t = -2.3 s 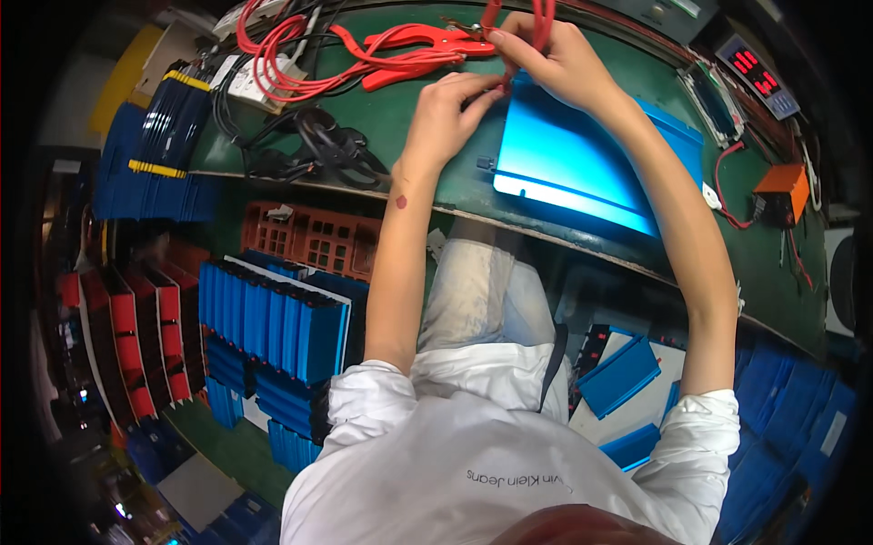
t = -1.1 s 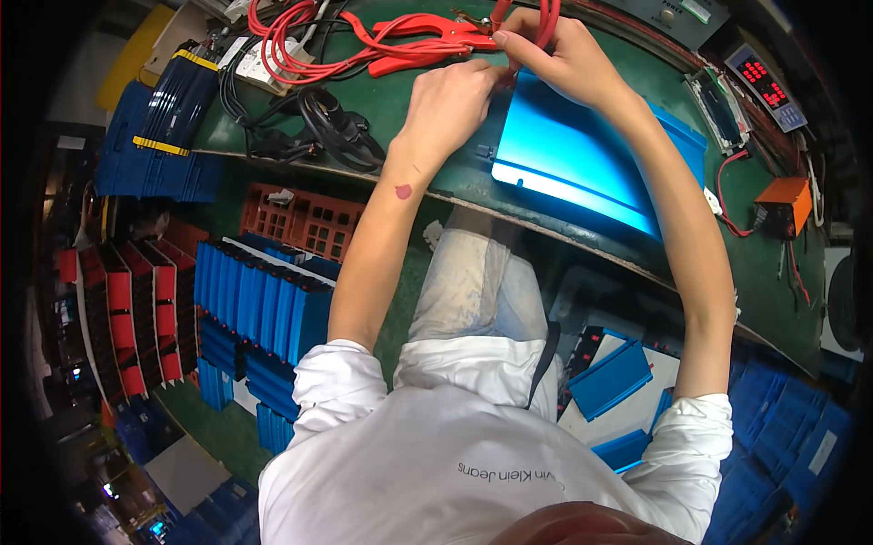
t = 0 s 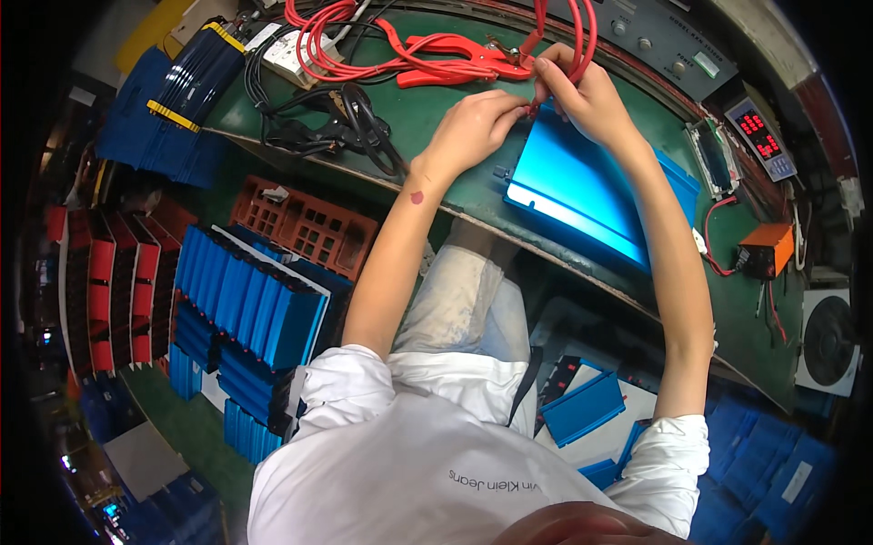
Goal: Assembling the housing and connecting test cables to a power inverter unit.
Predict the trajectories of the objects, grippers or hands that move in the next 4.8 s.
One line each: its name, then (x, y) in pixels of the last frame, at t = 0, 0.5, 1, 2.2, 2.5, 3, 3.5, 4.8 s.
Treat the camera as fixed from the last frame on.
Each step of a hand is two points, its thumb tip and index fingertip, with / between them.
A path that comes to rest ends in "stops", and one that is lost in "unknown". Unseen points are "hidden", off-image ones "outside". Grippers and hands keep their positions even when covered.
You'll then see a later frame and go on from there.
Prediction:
black test cable with clamp: (348, 120) (348, 120) (348, 120) (429, 57) stops
left hand: (518, 111)/(526, 102) (518, 116)/(526, 103) (494, 147)/(505, 130) (479, 110)/(509, 98) (463, 181)/(492, 164) (478, 181)/(499, 165) (467, 180)/(497, 173) (473, 156)/(487, 149)
right hand: (537, 67)/(535, 75) (537, 64)/(535, 78) (537, 76)/(532, 71) (527, 170)/(522, 143) (527, 154)/(532, 124) (526, 158)/(525, 133) (522, 164)/(522, 137) (526, 161)/(526, 131)

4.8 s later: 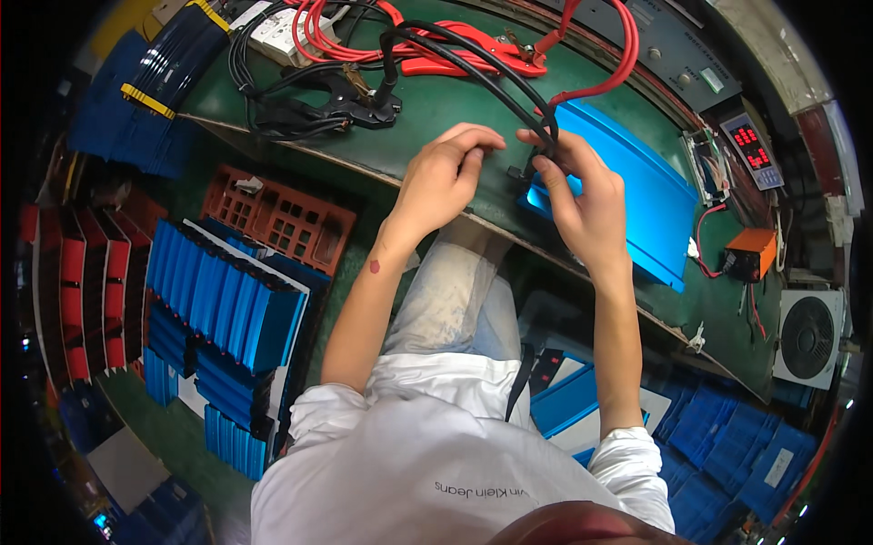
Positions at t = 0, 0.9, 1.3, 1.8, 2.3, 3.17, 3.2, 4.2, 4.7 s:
black test cable with clamp: (457, 44) (465, 58) (468, 72) (463, 72) (464, 76) (465, 78) (464, 78) (472, 72) (422, 84)
left hand: (483, 152)/(497, 145) (504, 169)/(511, 165) (498, 175)/(508, 160) (502, 169)/(508, 156) (502, 165)/(508, 158) (503, 178)/(509, 164) (504, 176)/(511, 162) (507, 175)/(496, 169) (482, 169)/(460, 163)
right hand: (542, 162)/(545, 131) (538, 165)/(541, 135) (536, 167)/(538, 136) (534, 168)/(535, 135) (535, 173)/(535, 139) (534, 171)/(531, 136) (534, 171)/(532, 136) (532, 168)/(534, 138) (699, 243)/(704, 236)

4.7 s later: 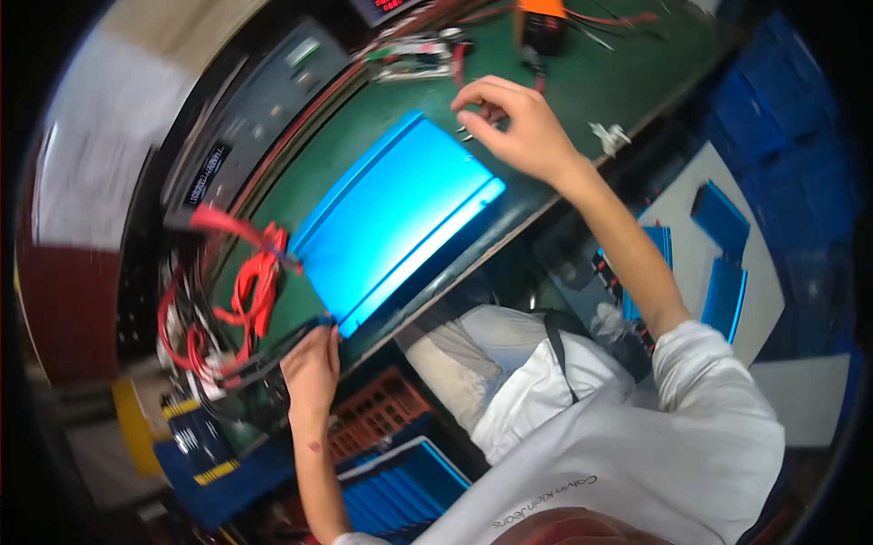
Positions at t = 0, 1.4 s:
white plug with red wires: (475, 125) (463, 139)
left hand: (333, 334)/(327, 344) (329, 353)/(313, 343)
right hand: (462, 127)/(456, 116) (466, 150)/(442, 126)

